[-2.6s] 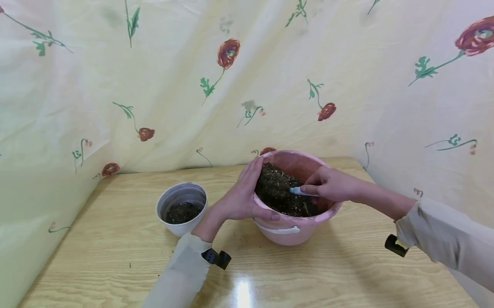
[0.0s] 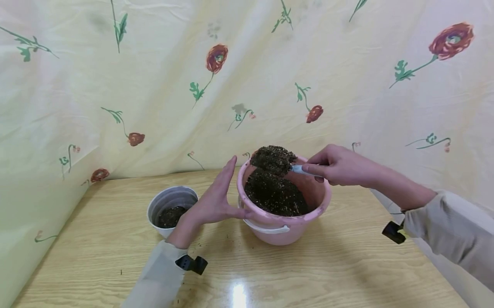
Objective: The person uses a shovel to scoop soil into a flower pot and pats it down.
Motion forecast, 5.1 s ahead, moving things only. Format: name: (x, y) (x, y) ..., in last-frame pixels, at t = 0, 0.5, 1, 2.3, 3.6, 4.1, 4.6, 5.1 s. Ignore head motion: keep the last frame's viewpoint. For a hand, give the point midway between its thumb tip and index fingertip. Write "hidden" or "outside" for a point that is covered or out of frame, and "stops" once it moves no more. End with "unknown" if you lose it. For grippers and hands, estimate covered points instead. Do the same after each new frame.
small blue shovel: (293, 168) (285, 169) (276, 170) (239, 174) (196, 182) (187, 186) (184, 193) (185, 204)
right hand: (317, 176) (308, 178) (296, 177) (253, 178) (218, 186) (207, 189) (205, 195) (205, 200)

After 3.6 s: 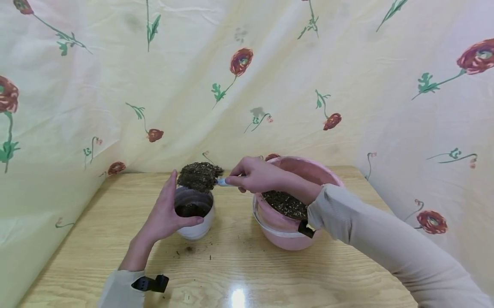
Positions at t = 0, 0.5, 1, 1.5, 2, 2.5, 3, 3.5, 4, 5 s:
small blue shovel: (217, 181) (207, 184) (203, 192) (204, 202) (205, 195) (202, 191) (207, 183) (231, 174) (273, 163) (317, 170)
right hand: (238, 186) (226, 189) (224, 195) (224, 200) (220, 191) (218, 181) (228, 179) (257, 171) (303, 168) (351, 179)

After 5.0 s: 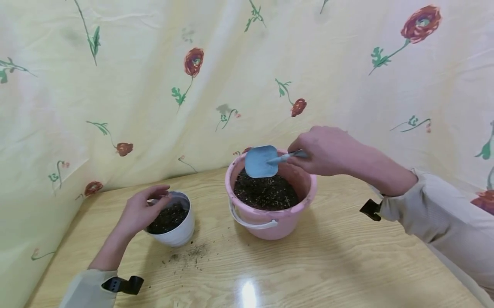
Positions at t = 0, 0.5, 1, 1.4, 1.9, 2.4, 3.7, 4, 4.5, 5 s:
small blue shovel: (271, 160) (282, 163) (285, 166) (284, 170) (279, 165) (278, 166) (275, 169) (275, 170) (268, 178) (271, 186)
left hand: (179, 191) (193, 181) (200, 167) (207, 159) (225, 158) (238, 168) stops
right hand: (303, 164) (311, 169) (312, 171) (308, 173) (306, 167) (302, 165) (297, 165) (295, 167) (285, 177) (290, 184)

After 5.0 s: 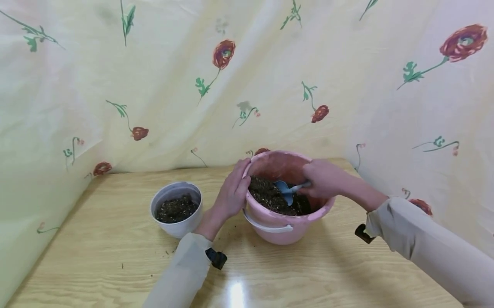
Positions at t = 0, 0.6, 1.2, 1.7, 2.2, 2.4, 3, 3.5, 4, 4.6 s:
small blue shovel: (290, 191) (286, 195) (286, 196) (285, 194) (285, 194) (286, 194) (288, 192) (296, 185) (299, 182) (297, 179)
left hand: (257, 167) (257, 166) (265, 158) (267, 157) (269, 160) (269, 161) stops
right hand: (311, 191) (302, 196) (302, 196) (299, 194) (298, 196) (298, 196) (302, 195) (315, 190) (321, 188) (317, 185)

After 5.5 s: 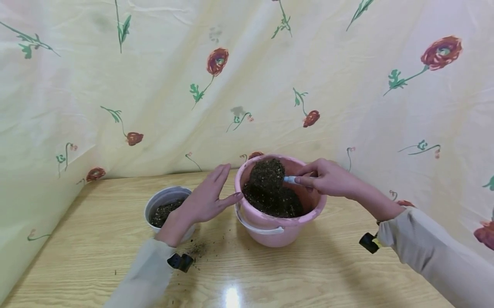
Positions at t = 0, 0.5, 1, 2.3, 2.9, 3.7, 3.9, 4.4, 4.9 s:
small blue shovel: (285, 178) (282, 176) (281, 173) (281, 172) (279, 171) (254, 172) (247, 173) (231, 175) (217, 181)
left hand: (244, 178) (237, 180) (233, 182) unknown
right hand: (303, 182) (301, 180) (301, 179) (308, 181) (307, 178) (278, 178) (264, 177) (252, 180) (245, 185)

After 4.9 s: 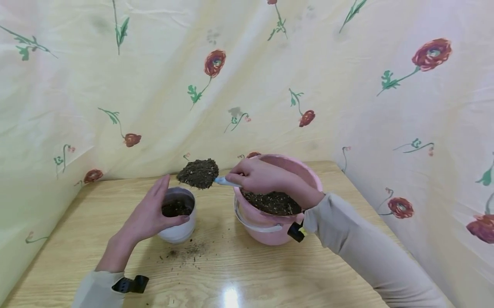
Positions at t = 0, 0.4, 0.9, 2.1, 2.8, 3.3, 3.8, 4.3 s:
small blue shovel: (215, 180) (207, 183) (198, 189) (187, 205) (185, 206) (186, 207) (188, 207) (190, 200)
left hand: (187, 195) (181, 196) (173, 200) (173, 201) stops
right hand: (243, 184) (228, 189) (221, 194) (202, 208) (200, 211) (199, 203) (197, 199) (198, 193)

